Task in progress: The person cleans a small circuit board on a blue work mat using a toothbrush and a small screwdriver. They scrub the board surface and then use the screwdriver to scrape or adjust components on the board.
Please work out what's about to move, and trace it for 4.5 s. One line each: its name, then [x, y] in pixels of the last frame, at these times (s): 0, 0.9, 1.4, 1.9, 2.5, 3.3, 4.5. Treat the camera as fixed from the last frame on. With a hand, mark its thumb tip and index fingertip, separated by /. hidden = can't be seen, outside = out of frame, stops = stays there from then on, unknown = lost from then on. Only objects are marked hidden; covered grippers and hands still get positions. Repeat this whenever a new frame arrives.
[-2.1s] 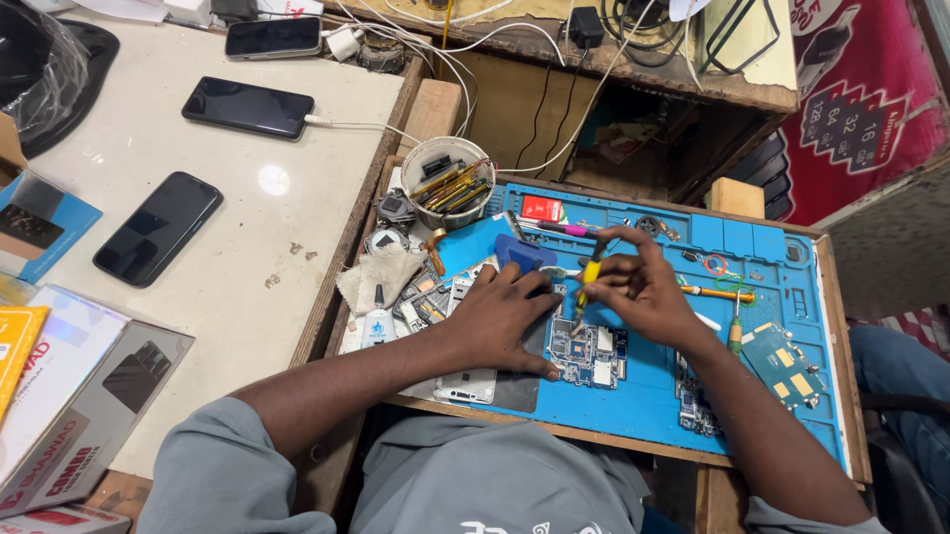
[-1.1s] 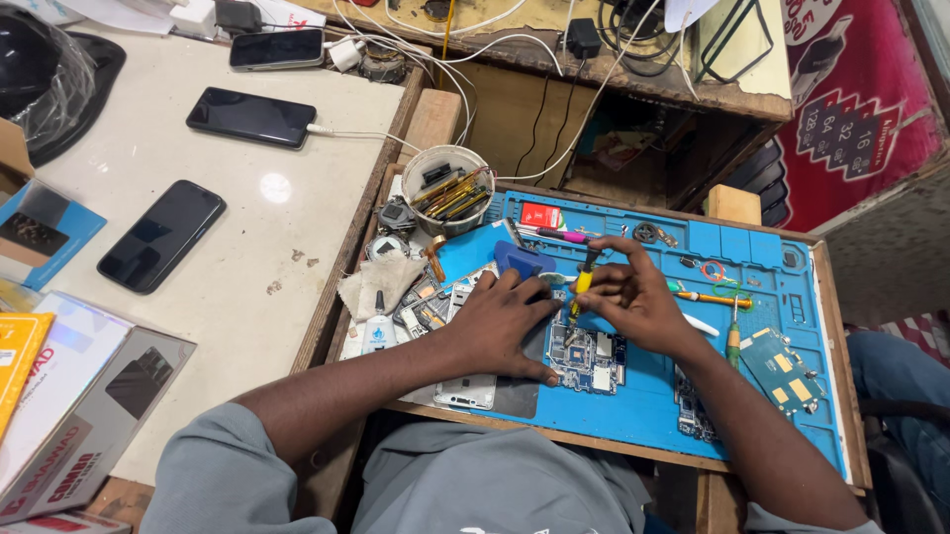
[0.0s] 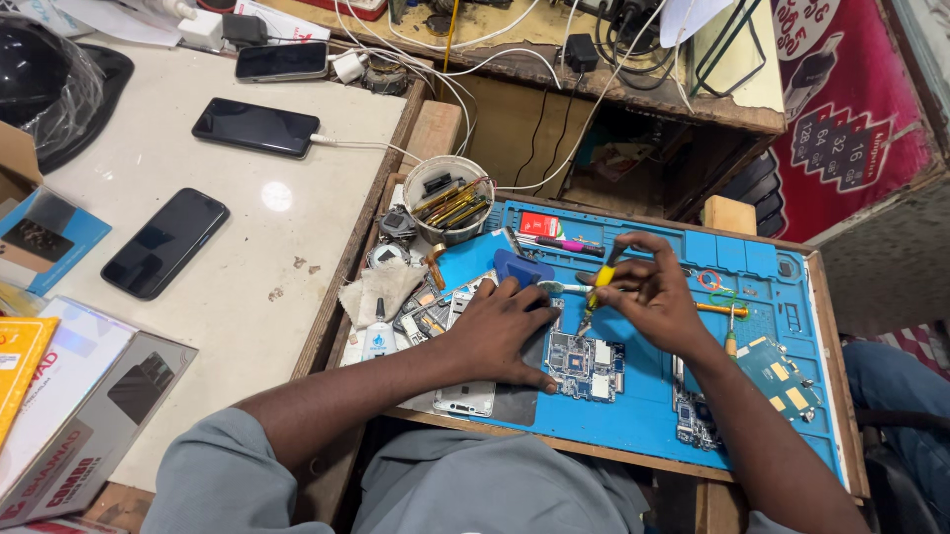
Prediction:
yellow and black screwdriver: [601, 283] [582, 296] [601, 281] [588, 295] [607, 278] [589, 293] [578, 298]
right hand: [603, 295]/[617, 244] [594, 306]/[602, 250] [599, 296]/[610, 246] [594, 303]/[602, 250] [603, 295]/[617, 241] [595, 304]/[604, 253] [586, 307]/[594, 255]

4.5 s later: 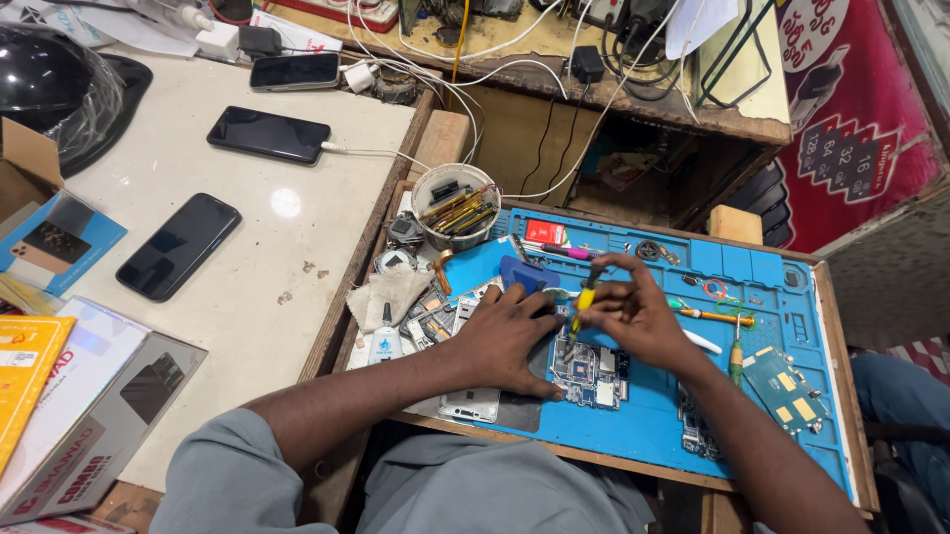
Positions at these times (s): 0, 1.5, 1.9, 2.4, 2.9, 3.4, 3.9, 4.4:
yellow and black screwdriver: [583, 303] [587, 302] [587, 301] [582, 304] [594, 294] [581, 302] [601, 288] [578, 304]

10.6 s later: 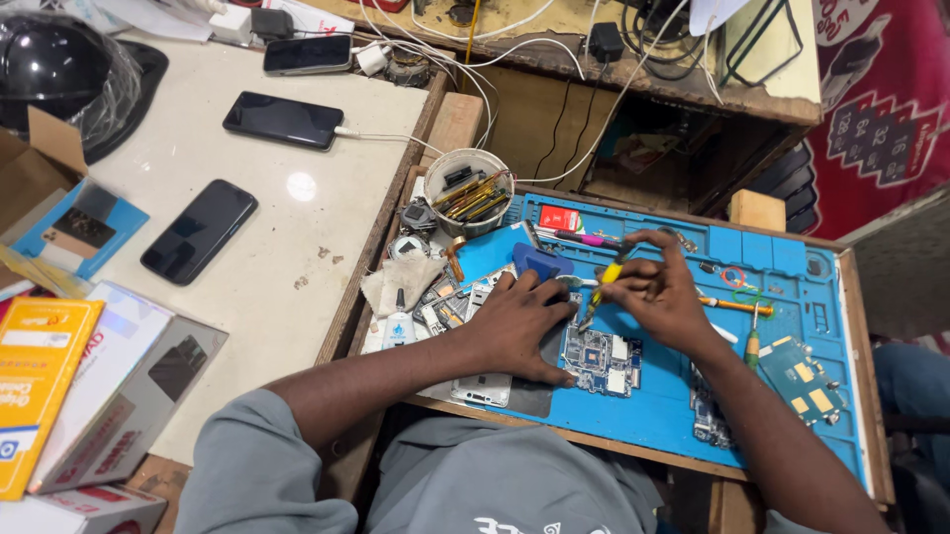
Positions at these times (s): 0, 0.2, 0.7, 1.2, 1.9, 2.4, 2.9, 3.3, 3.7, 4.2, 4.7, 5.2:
yellow and black screwdriver: [607, 279] [592, 294] [610, 276] [613, 277] [610, 277] [611, 274] [610, 276] [607, 276] [622, 271] [604, 282] [621, 273] [602, 291]
right hand: [607, 295]/[623, 242] [603, 302]/[615, 250] [608, 289]/[628, 240] [617, 285]/[638, 237] [614, 286]/[635, 238] [612, 289]/[638, 241] [615, 284]/[643, 240] [610, 287]/[636, 242] [621, 282]/[651, 238] [611, 292]/[636, 246] [620, 285]/[645, 241] [611, 300]/[630, 249]

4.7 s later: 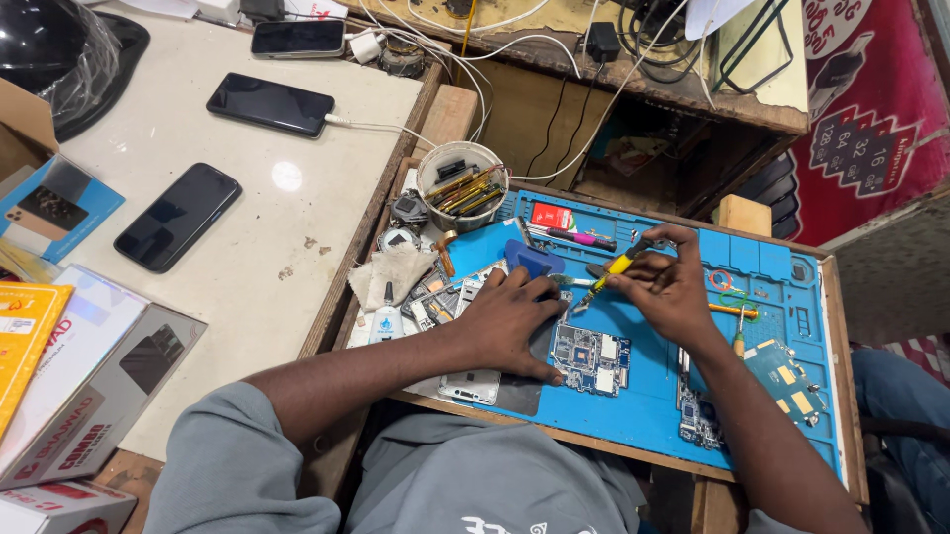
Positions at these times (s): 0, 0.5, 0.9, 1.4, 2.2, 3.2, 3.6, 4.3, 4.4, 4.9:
yellow and black screwdriver: [615, 270] [595, 288] [591, 291] [609, 277] [610, 277] [608, 278] [605, 282] [582, 265] [580, 269] [597, 264]
left hand: [552, 386]/[558, 305] [552, 387]/[560, 306] [554, 387]/[562, 305] [554, 387]/[561, 305] [555, 385]/[561, 304] [554, 384]/[561, 304] [552, 385]/[560, 305] [558, 375]/[550, 295] [557, 372]/[548, 295] [570, 360]/[565, 285]
right hand: [613, 282]/[639, 239] [603, 297]/[624, 247] [600, 299]/[616, 248] [606, 294]/[623, 246] [608, 293]/[625, 242] [607, 293]/[623, 242] [602, 300]/[614, 249] [580, 283]/[578, 227] [580, 288]/[577, 229] [598, 282]/[603, 224]

